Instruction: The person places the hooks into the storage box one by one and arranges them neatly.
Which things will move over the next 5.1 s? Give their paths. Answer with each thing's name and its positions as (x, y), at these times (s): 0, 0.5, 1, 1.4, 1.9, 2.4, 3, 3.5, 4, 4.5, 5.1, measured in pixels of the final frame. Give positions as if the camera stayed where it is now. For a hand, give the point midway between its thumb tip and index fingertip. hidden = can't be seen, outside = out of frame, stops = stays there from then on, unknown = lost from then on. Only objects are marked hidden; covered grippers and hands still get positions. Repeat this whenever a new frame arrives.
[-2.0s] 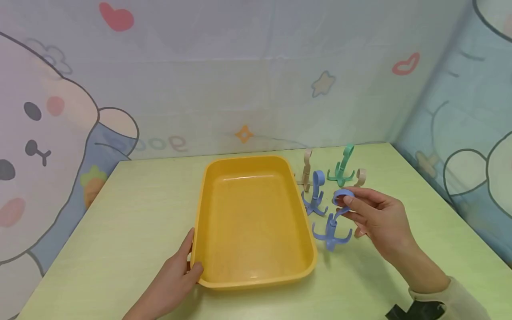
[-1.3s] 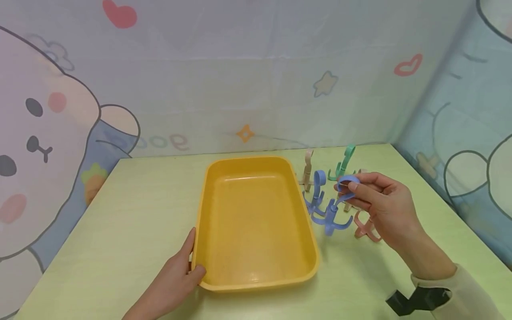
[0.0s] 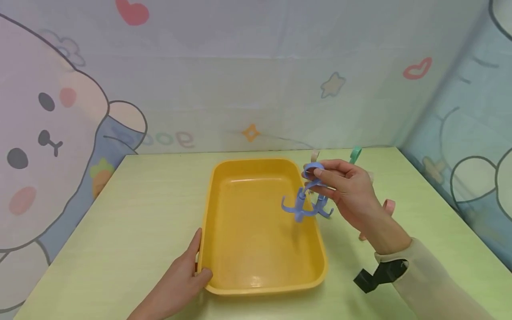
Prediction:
blue plastic multi-prong hook: (301, 197) (289, 197) (279, 196) (276, 195) (270, 193) (261, 190) (252, 187) (244, 185) (239, 183) (236, 181) (232, 182)
right hand: (310, 168) (295, 168) (283, 168) (279, 169) (272, 166) (263, 163) (252, 161) (244, 160) (238, 159) (235, 159) (230, 160)

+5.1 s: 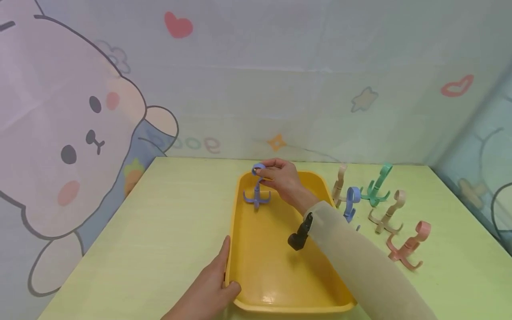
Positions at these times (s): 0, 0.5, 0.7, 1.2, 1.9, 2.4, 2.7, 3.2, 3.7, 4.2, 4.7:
right hand: (256, 167) (254, 167) (255, 168) (255, 168) (272, 169) (280, 176) (286, 180) (304, 185) (320, 192) (334, 201) (341, 206)

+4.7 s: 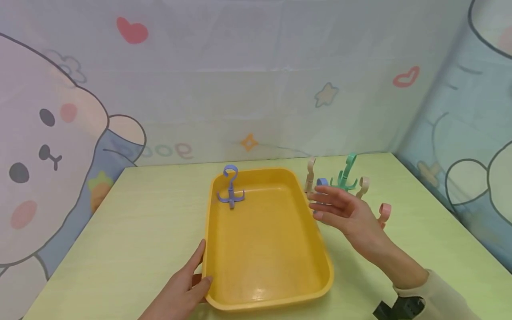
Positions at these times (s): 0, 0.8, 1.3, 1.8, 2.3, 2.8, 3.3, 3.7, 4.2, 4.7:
right hand: (309, 198) (324, 207) (342, 216) (362, 223) (376, 222) (383, 221) (373, 212) (369, 210) (365, 208) (363, 208)

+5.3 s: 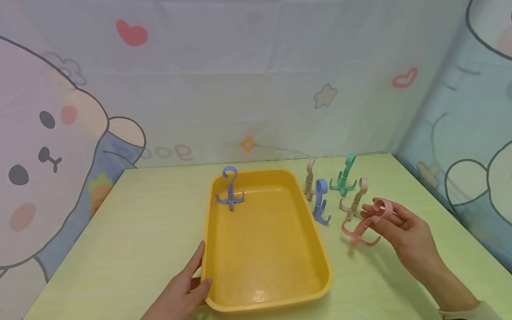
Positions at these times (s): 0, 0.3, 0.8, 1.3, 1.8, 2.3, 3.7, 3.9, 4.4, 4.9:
pink plastic multi-prong hook: (365, 224) (362, 224) (351, 220) (340, 213) (320, 204) (296, 201) (278, 186) (274, 185) (272, 183) (271, 182)
right hand: (363, 207) (362, 205) (352, 197) (341, 190) (322, 183) (295, 180) (272, 166) (269, 165) stops

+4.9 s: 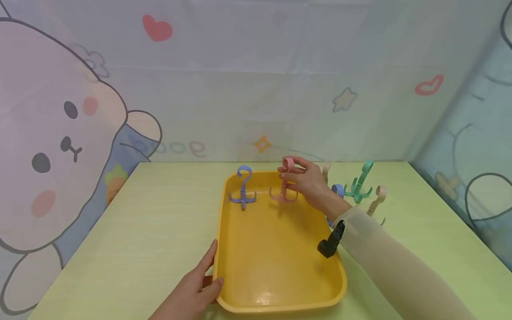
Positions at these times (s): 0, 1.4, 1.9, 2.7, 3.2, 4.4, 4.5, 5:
right hand: (279, 166) (274, 169) (274, 171) (279, 169) (285, 168) (331, 175) (333, 176) (342, 178)

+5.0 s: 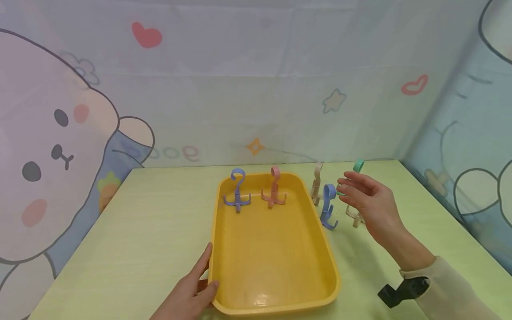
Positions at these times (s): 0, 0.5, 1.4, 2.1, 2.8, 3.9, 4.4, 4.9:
blue plastic multi-prong hook: (327, 207) (327, 207) (327, 208) (328, 207) (333, 203) (305, 196) (276, 202) (256, 208)
right hand: (334, 178) (336, 180) (318, 189) (314, 188) (324, 181) (300, 174) (270, 182) (249, 192)

